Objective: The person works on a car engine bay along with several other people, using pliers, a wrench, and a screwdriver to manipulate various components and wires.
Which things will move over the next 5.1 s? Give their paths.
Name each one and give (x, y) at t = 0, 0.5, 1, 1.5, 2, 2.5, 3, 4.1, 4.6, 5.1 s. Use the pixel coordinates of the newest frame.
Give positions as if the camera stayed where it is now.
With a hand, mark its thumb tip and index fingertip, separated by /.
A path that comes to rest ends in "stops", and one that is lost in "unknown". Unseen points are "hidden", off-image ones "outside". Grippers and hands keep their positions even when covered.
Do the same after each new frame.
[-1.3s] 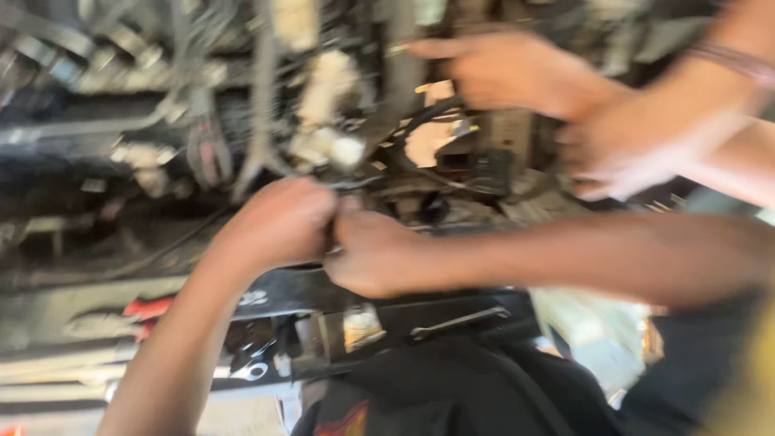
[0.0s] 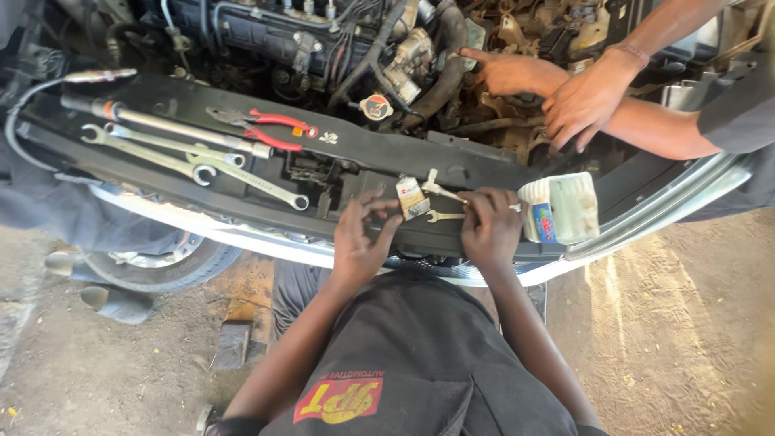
thin black rubber hose: (263, 160) (263, 160) (263, 160) (263, 160) (263, 160) (263, 160) (263, 160) (270, 157) (194, 94) (161, 120)
small ratchet wrench with socket: (453, 195) (446, 174) (435, 167) (434, 199) stops
left hand: (396, 220)/(376, 193) outside outside/(577, 401) (276, 206)/(226, 186) (295, 199)/(248, 174) (317, 212)/(266, 184) (313, 214)/(257, 182) (238, 136)/(231, 144) (217, 107)/(225, 104) (129, 75)/(167, 109)
right hand: (468, 209)/(463, 197) (461, 187)/(461, 185) (451, 182)/(451, 180) (458, 218)/(455, 211) (456, 135)/(454, 139) (476, 76)/(459, 75) (472, 77)/(458, 70) (464, 89)/(445, 87) (457, 121)/(452, 118) unknown

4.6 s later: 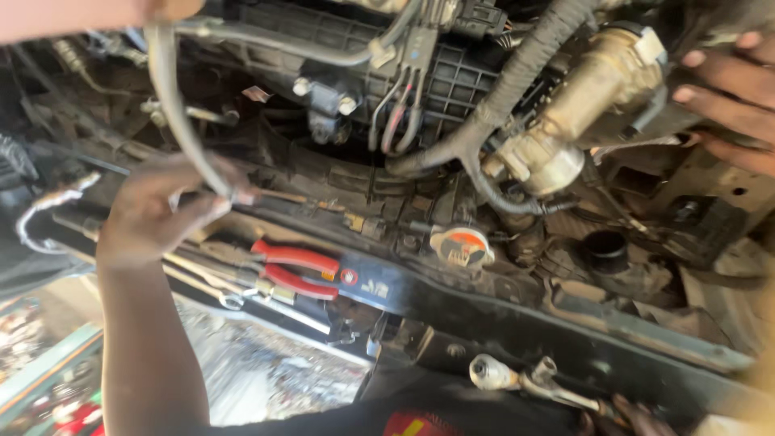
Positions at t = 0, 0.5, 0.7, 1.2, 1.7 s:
thin black rubber hose: (194, 148) (166, 199) (160, 206) (362, 245) (370, 230)
left hand: (224, 204)/(236, 188) (72, 197)/(159, 201) (57, 225)/(172, 210) (376, 270)/(395, 230) (387, 247)/(417, 222)

